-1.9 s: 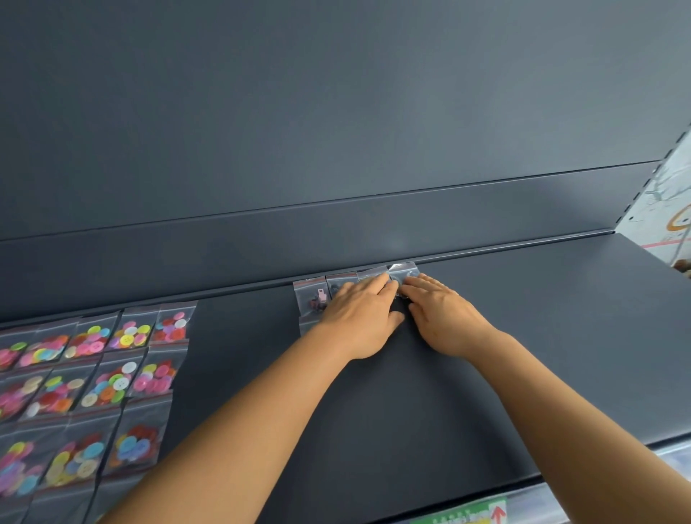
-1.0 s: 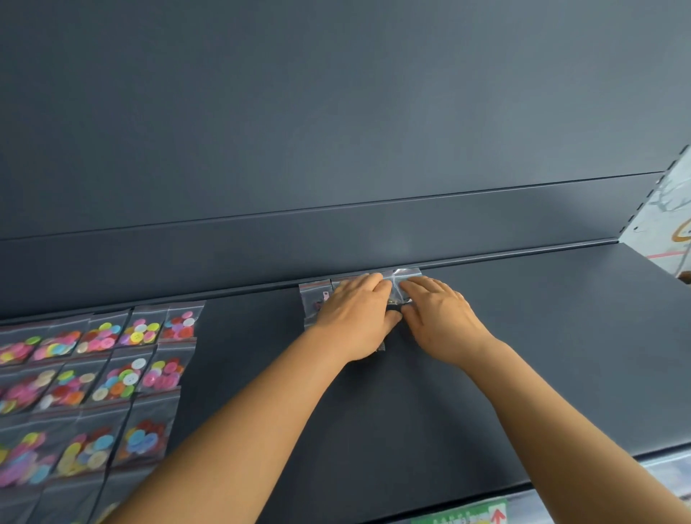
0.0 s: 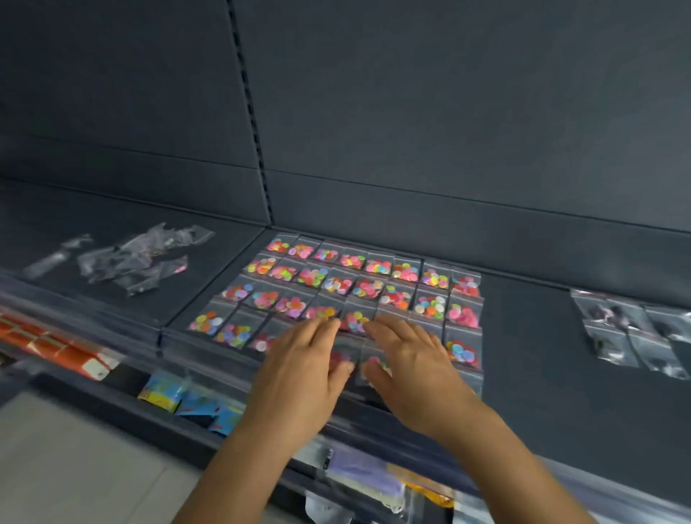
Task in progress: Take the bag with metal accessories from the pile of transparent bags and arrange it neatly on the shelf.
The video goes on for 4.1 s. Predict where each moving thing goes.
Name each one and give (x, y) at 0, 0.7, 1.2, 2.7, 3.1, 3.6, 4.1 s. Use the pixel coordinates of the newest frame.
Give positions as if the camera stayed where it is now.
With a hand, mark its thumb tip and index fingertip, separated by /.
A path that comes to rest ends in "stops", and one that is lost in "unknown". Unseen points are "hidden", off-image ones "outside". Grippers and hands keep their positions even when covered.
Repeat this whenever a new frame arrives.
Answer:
small clear bag of metal accessories: (140, 281) (140, 281) (136, 276) (156, 253) (224, 276) (368, 317) (550, 336)
small clear bag of dark and pink metal accessories: (171, 268) (171, 268) (166, 264) (174, 234) (238, 267) (395, 314) (579, 319)
left hand: (352, 351)/(339, 300) (120, 317)/(110, 281) (134, 281)/(142, 267) (156, 257)/(155, 245) (219, 287)/(225, 271) (377, 294)/(377, 299) (554, 303)/(557, 309)
right hand: (358, 356)/(361, 311) (141, 324)/(150, 290) (166, 262)/(164, 254) (173, 239)/(167, 239) (230, 255)/(223, 266) (378, 306)/(375, 315) (575, 355)/(580, 348)

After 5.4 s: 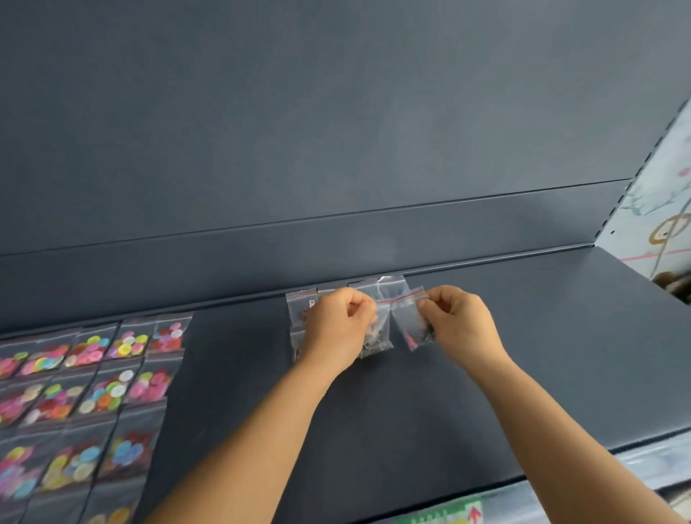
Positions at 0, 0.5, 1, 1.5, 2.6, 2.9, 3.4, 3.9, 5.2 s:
left hand: (368, 305)/(374, 313) (378, 315)/(382, 305) (393, 332)/(388, 321) (391, 332)/(380, 299) outside outside outside outside outside
right hand: (424, 302)/(420, 311) (422, 324)/(409, 309) (408, 333)/(408, 336) (404, 324)/(397, 321) outside outside outside outside outside

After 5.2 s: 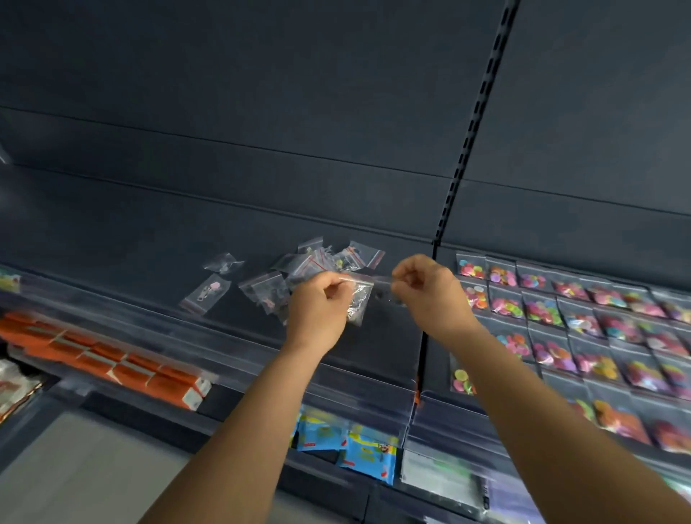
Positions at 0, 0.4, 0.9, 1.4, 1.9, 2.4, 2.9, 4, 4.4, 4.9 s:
small clear bag of silver metal accessories: (355, 299) (482, 293) outside outside outside outside outside outside outside outside
small clear bag of dark metal accessories: (389, 292) (505, 298) outside outside outside outside outside outside outside outside
left hand: (348, 281)/(356, 284) (476, 279)/(485, 282) outside outside outside outside outside outside outside (587, 478)/(550, 407)
right hand: (395, 281)/(394, 277) (514, 281)/(514, 286) outside outside outside outside outside outside outside (591, 467)/(560, 402)

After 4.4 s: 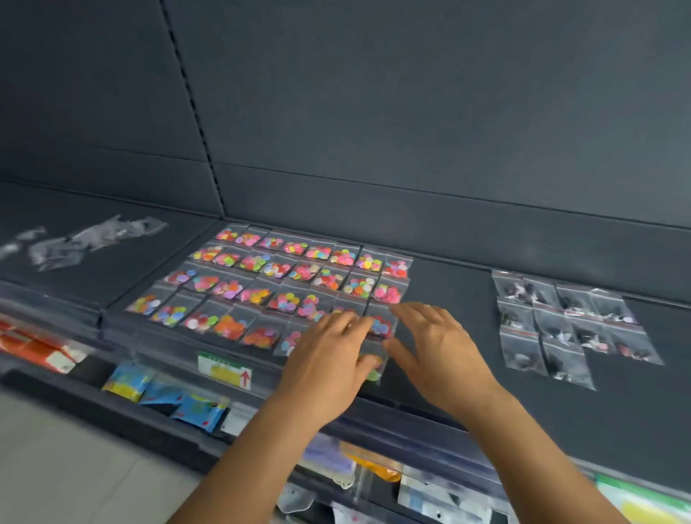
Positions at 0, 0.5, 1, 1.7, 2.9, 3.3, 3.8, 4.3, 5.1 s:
small clear bag of mixed metal accessories: hidden hidden outside (14, 233) (19, 232) (42, 235) (171, 276) (405, 372) (580, 349)
small clear bag of dark metal accessories: hidden hidden outside (39, 246) (47, 232) (61, 237) (194, 282) (440, 384) (624, 367)
left hand: (376, 347)/(374, 304) (115, 342)/(120, 300) (30, 301)/(32, 270) (53, 258)/(57, 243) (65, 244)/(69, 239) (105, 242)/(102, 231) (228, 272)/(224, 273) (433, 357)/(438, 358) (576, 329)/(579, 342)
right hand: (384, 335)/(388, 298) (125, 337)/(146, 302) (45, 298)/(67, 271) (55, 269)/(59, 253) (86, 237)/(91, 227) (110, 235)/(120, 214) (241, 289)/(239, 285) (429, 372)/(442, 371) (643, 366)/(625, 372)

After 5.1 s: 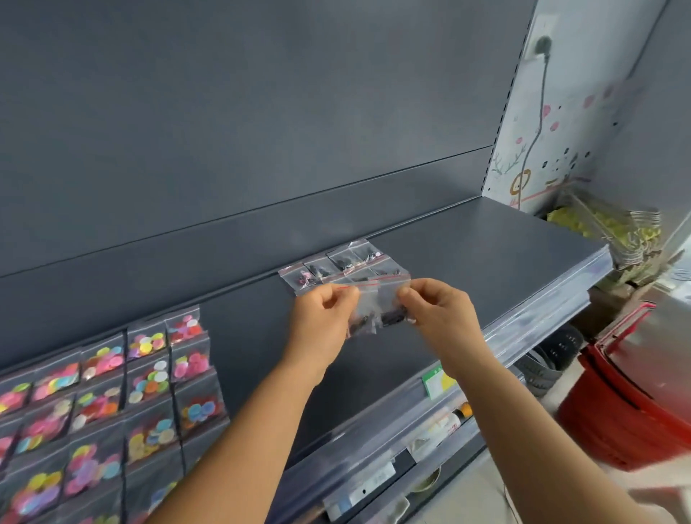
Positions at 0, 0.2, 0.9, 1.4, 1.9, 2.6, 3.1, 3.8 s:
small clear bag of mixed metal accessories: (364, 309) (370, 300) (396, 296) (396, 297) (397, 295) (396, 304) stops
small clear bag of dark metal accessories: (392, 303) (408, 284) (419, 288) (413, 290) (414, 288) (419, 293) stops
left hand: (354, 292)/(361, 300) (360, 284)/(366, 288) (383, 279)/(379, 268) (403, 297)/(391, 289) (407, 296)/(392, 288) (325, 351)/(290, 323) outside unknown
right hand: (400, 290)/(394, 302) (417, 275)/(413, 286) (419, 277)/(412, 265) (415, 292)/(403, 291) (415, 291)/(406, 295) (338, 347)/(313, 307) outside unknown

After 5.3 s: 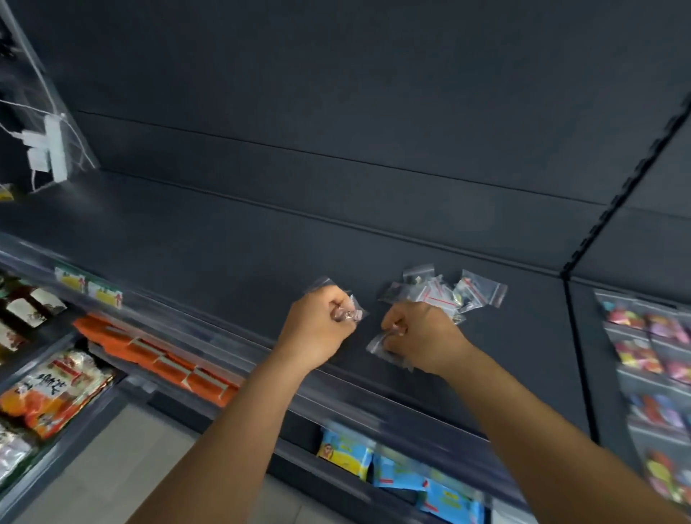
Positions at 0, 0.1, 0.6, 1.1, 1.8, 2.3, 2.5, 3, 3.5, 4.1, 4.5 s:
small clear bag with pink metal accessory: (348, 311) (363, 310) (561, 355) outside hidden hidden hidden outside outside outside outside
small clear bag of dark metal accessories: (389, 348) (395, 343) (594, 344) outside hidden hidden hidden outside outside outside hidden
left hand: (352, 321)/(352, 313) (368, 319)/(365, 305) (562, 336)/(566, 336) outside unknown
right hand: (391, 335)/(381, 325) (396, 329)/(392, 331) (601, 328)/(597, 342) outside unknown

